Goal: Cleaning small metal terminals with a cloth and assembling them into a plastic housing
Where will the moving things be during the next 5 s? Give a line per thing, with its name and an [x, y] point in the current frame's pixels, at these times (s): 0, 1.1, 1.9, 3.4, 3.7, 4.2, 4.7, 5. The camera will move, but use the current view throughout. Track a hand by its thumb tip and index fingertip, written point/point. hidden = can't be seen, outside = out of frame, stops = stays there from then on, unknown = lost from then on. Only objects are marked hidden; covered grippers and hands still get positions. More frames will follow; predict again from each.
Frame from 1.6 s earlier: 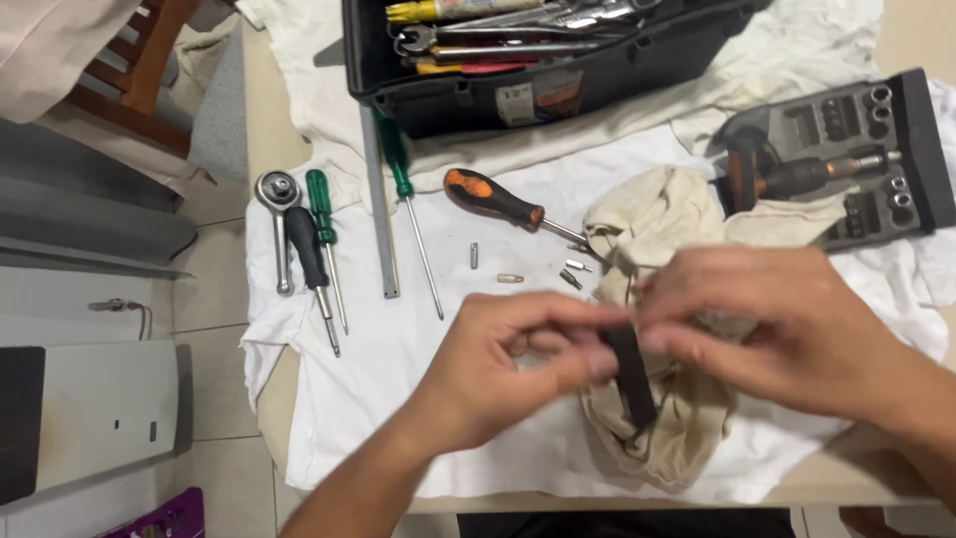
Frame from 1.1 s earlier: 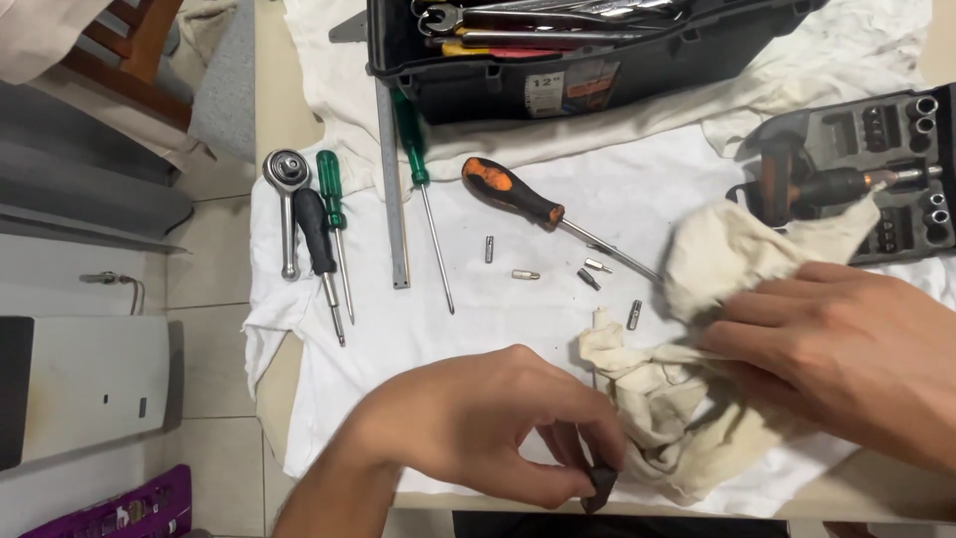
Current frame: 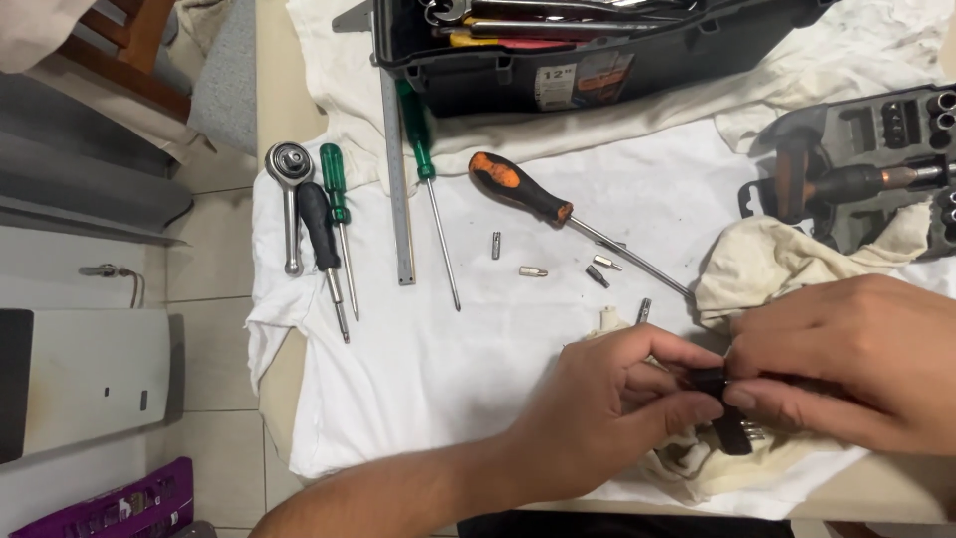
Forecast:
black plastic bit holder: [723, 412] [725, 467] [629, 417] [554, 330] [558, 329] [558, 328] [571, 338] [589, 339]
cream cleaning cloth: [762, 321] [762, 321] [754, 337] [740, 351] [742, 353] [744, 354] [738, 378] [757, 340]
left hand: [714, 412]/[716, 365] [732, 526]/[718, 500] [643, 429]/[643, 416] [516, 338]/[513, 326] [523, 341]/[520, 320] [524, 343]/[518, 324] [557, 337]/[535, 303] [605, 280]/[594, 263]
right hand: [741, 394]/[756, 404] [762, 504]/[786, 498] [716, 405]/[703, 420] [698, 428]/[693, 419] [662, 418]/[626, 348] [631, 389]/[615, 360] [705, 318]/[678, 327] [803, 215]/[785, 217]

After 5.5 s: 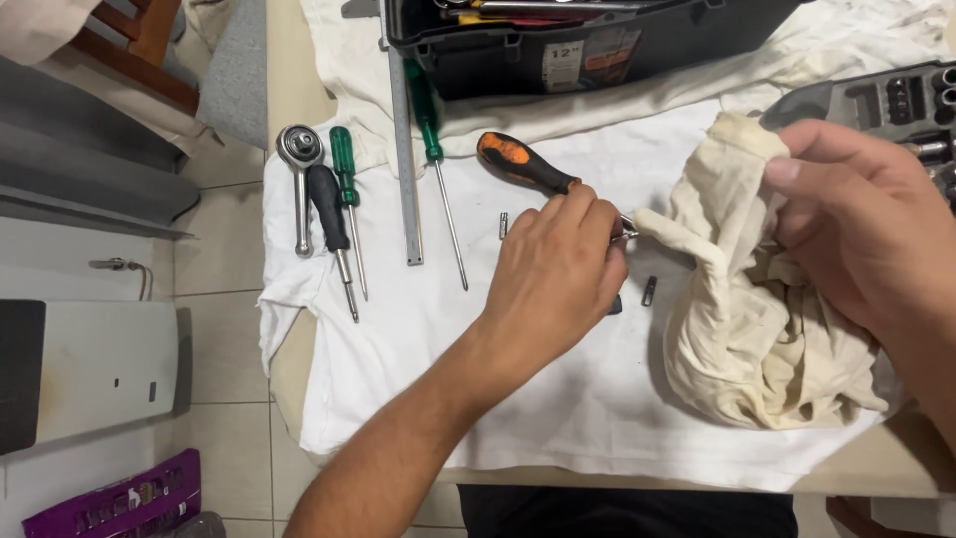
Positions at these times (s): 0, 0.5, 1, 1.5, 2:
cream cleaning cloth: [754, 299] [735, 327] stops
silver screwdriver bit: [626, 235] [660, 253] [661, 263] [662, 258] [662, 254]
left hand: [610, 245]/[603, 237] [644, 256]/[633, 257] [645, 271]/[643, 272] [670, 273]/[665, 259] [662, 270]/[646, 264]
right hand: [771, 166]/[757, 168] [704, 249]/[702, 268] [706, 287]/[675, 255] [680, 270]/[678, 265] [683, 265]/[683, 269]

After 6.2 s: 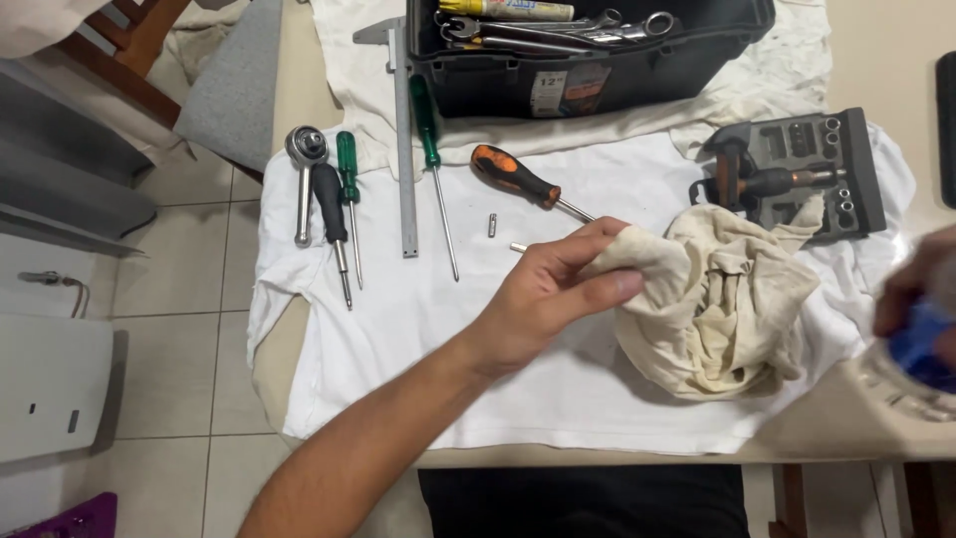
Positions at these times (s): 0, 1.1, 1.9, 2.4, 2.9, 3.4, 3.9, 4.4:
cream cleaning cloth: [714, 303] [663, 299] [661, 295] [684, 291] [714, 306] [690, 302] [695, 292] [678, 307]
clear bottle with blue cap: [919, 344] [789, 254] [828, 256] [848, 261] [872, 266] [905, 274] [905, 274] hidden
left hand: [632, 286]/[655, 264] [604, 240]/[598, 210] [607, 238]/[609, 214] [601, 230]/[602, 211] [626, 267]/[603, 268] [617, 243]/[622, 214] [561, 229]/[552, 224] [616, 239]/[604, 229]
right hand: [929, 354]/[892, 324] [775, 288]/[723, 203] [818, 314]/[759, 189] unknown

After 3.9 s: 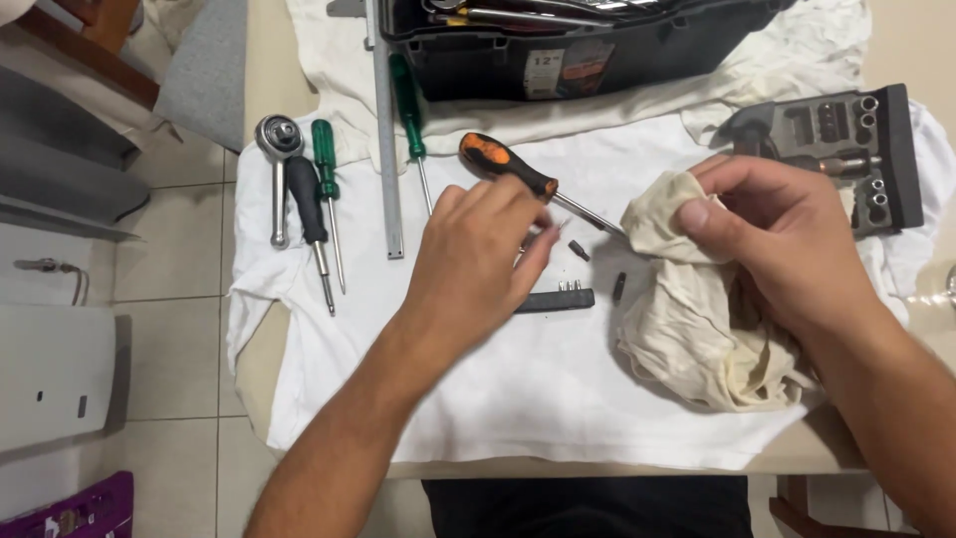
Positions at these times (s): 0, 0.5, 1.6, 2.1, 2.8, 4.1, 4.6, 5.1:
cream cleaning cloth: [702, 306] [680, 323] [689, 322] [687, 315] [684, 319] [692, 318] [693, 319] [700, 327]
silver screwdriver bit: hidden [616, 243] hidden [647, 272] [636, 262] [632, 262] [635, 258] [618, 257]
left hand: [554, 232]/[544, 226] [612, 255]/[600, 242] [624, 270]/[618, 254] [620, 282]/[622, 275] [626, 269]/[624, 259] [629, 278]/[635, 251] [624, 274]/[630, 255] [600, 245]/[610, 244]
right hand: [682, 212]/[682, 203] [644, 267]/[628, 227] [659, 247]/[638, 246] [659, 273]/[680, 258] [642, 286]/[636, 261] [650, 250]/[631, 262] [654, 259]/[635, 262] [681, 200]/[686, 189]

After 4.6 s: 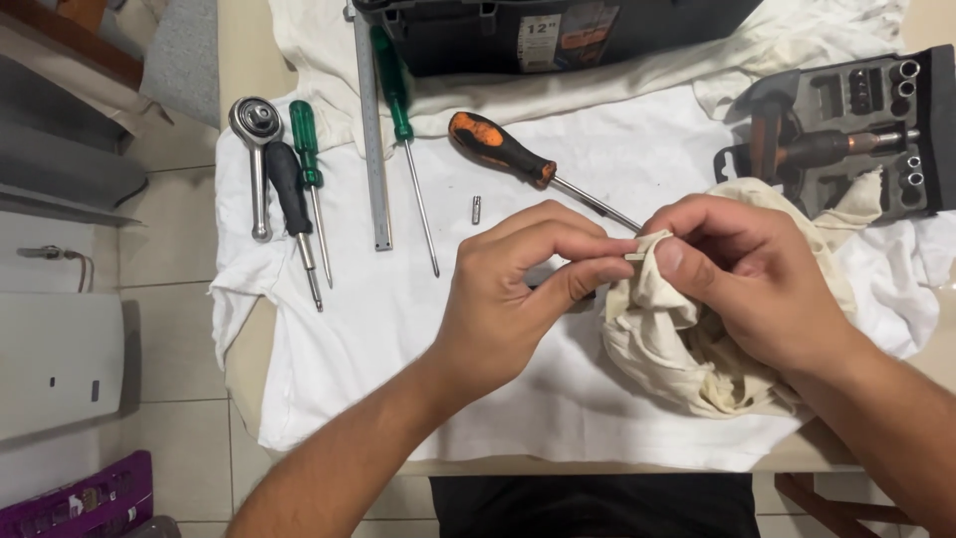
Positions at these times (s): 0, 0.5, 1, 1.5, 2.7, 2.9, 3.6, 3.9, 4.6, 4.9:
black plastic bit holder: [544, 278] [544, 278] [550, 308] [562, 290] [618, 274] [621, 276] [628, 274] [636, 277] [644, 256] [644, 260]
silver screwdriver bit: [635, 256] [618, 252] [603, 250] [591, 247] [630, 249] [630, 252] [631, 255] [632, 261] [613, 238] [618, 240]
left hand: [623, 272]/[630, 251] [596, 241]/[608, 239] [574, 298]/[547, 274] [541, 299]/[543, 281] [591, 293]/[597, 215] [593, 295]/[600, 220] [602, 297]/[599, 232] [607, 298]/[600, 234] [599, 298]/[551, 251] [601, 299]/[558, 251]
right hand: [657, 252]/[637, 253] [688, 187]/[695, 173] [618, 247]/[573, 210] [605, 250]/[592, 234] [650, 237]/[636, 230] [651, 241]/[638, 233] [647, 240]/[634, 235] [643, 253]/[635, 246] [608, 311]/[629, 208] [615, 314]/[631, 215]

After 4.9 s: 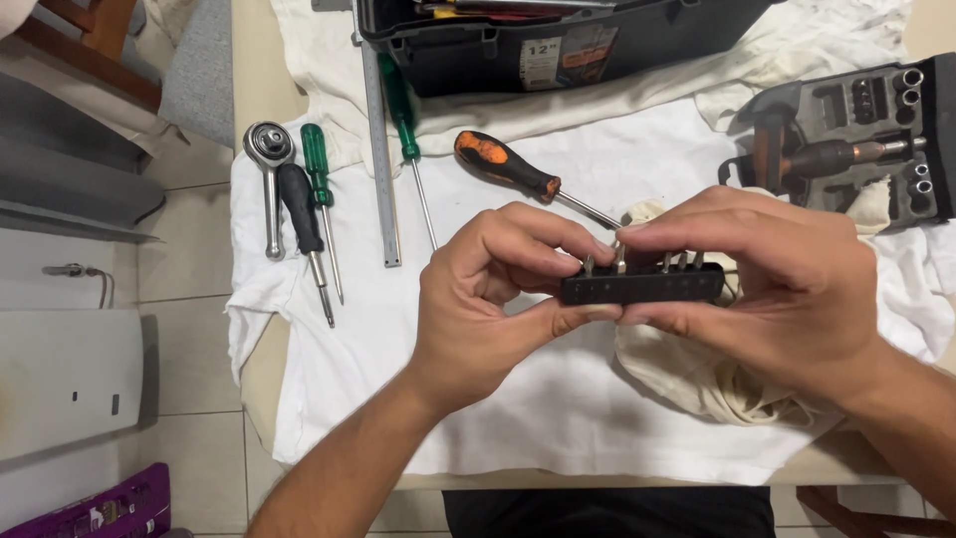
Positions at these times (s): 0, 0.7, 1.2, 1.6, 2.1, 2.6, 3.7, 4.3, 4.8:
black plastic bit holder: [642, 284] [646, 290] [648, 298] [648, 300] [628, 278] [446, 159] [460, 159] [524, 348] [524, 348]
cream cleaning cloth: [717, 351] [717, 351] [717, 351] [717, 351] [717, 351] [717, 351] [717, 351] [711, 339] [700, 334]
silver screwdriver bit: [620, 259] [625, 266] [626, 274] [627, 279] [616, 248] [423, 131] hidden hidden hidden
left hand: [604, 317]/[560, 271] [602, 309]/[566, 271] [600, 315]/[568, 277] [600, 317]/[568, 279] [596, 301]/[577, 241] [412, 178]/[374, 128] [440, 172]/[414, 105] [531, 294]/[534, 267] [558, 256]/[555, 244]
right hand: [620, 330]/[633, 233] [624, 331]/[639, 242] [621, 336]/[640, 254] [623, 335]/[639, 259] [624, 336]/[634, 227] [632, 282]/[599, 265] [586, 262]/[566, 221] [667, 270]/[689, 225] [661, 239]/[690, 256]

